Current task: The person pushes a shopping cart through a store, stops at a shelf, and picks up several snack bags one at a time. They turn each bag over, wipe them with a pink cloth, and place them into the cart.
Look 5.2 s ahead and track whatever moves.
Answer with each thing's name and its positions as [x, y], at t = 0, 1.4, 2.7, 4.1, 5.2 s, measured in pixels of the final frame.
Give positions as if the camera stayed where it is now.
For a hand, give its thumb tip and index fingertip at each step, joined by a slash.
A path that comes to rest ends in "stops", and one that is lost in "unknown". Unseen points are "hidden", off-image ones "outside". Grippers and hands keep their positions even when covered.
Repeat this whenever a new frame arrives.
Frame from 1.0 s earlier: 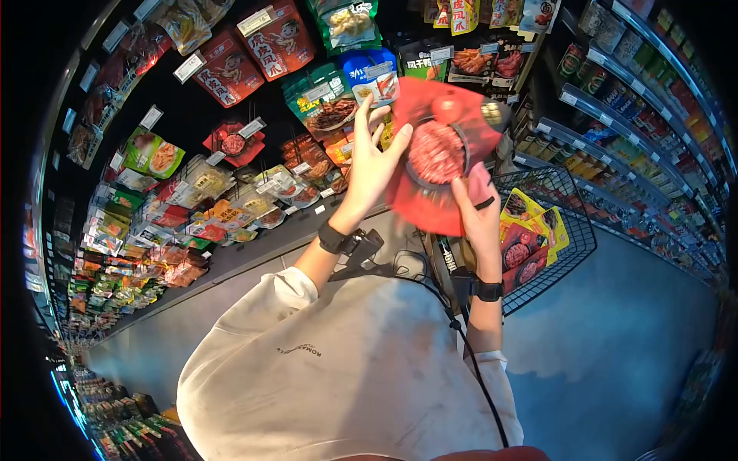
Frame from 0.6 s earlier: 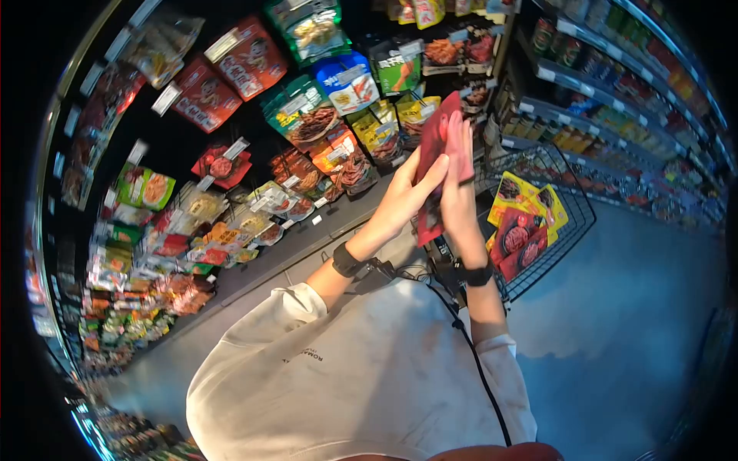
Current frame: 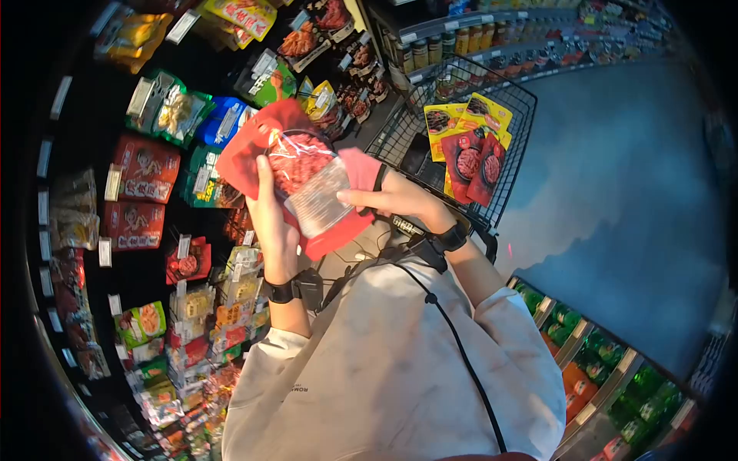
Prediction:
red snack bag: [297, 176] [466, 160] stops
red snack bag: [187, 262] [187, 262] [203, 273] [259, 210] [282, 180]
pink cloth: [360, 171] hidden [374, 191] [243, 228] [355, 164]
left hand: [263, 161]/[260, 149] [187, 282]/[189, 277] [201, 284]/[205, 280] [246, 233]/[238, 211] [227, 195]/[245, 170]
right hand: [345, 200]/[344, 187] [347, 198]/[367, 195] [361, 192]/[385, 195] [252, 267]/[227, 232] [336, 185]/[325, 155]

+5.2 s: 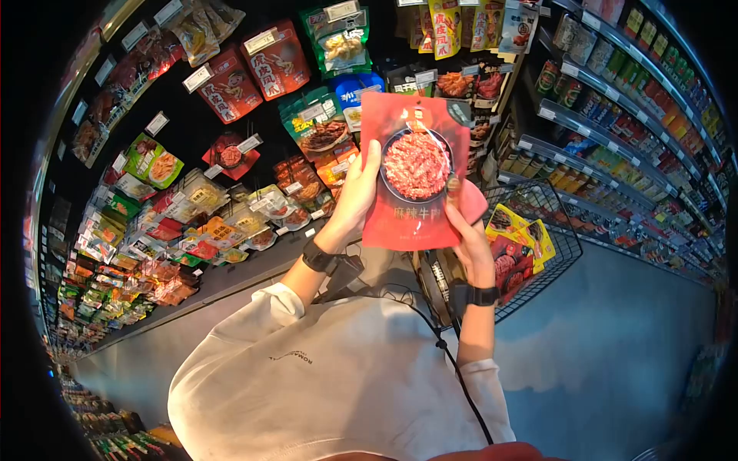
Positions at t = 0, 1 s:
red snack bag: [413, 169] [410, 187]
pink cloth: [470, 202] [438, 199]
left hand: [378, 141]/[395, 139] [429, 190]/[424, 170]
right hand: [451, 204]/[453, 179] [438, 203]/[436, 191]

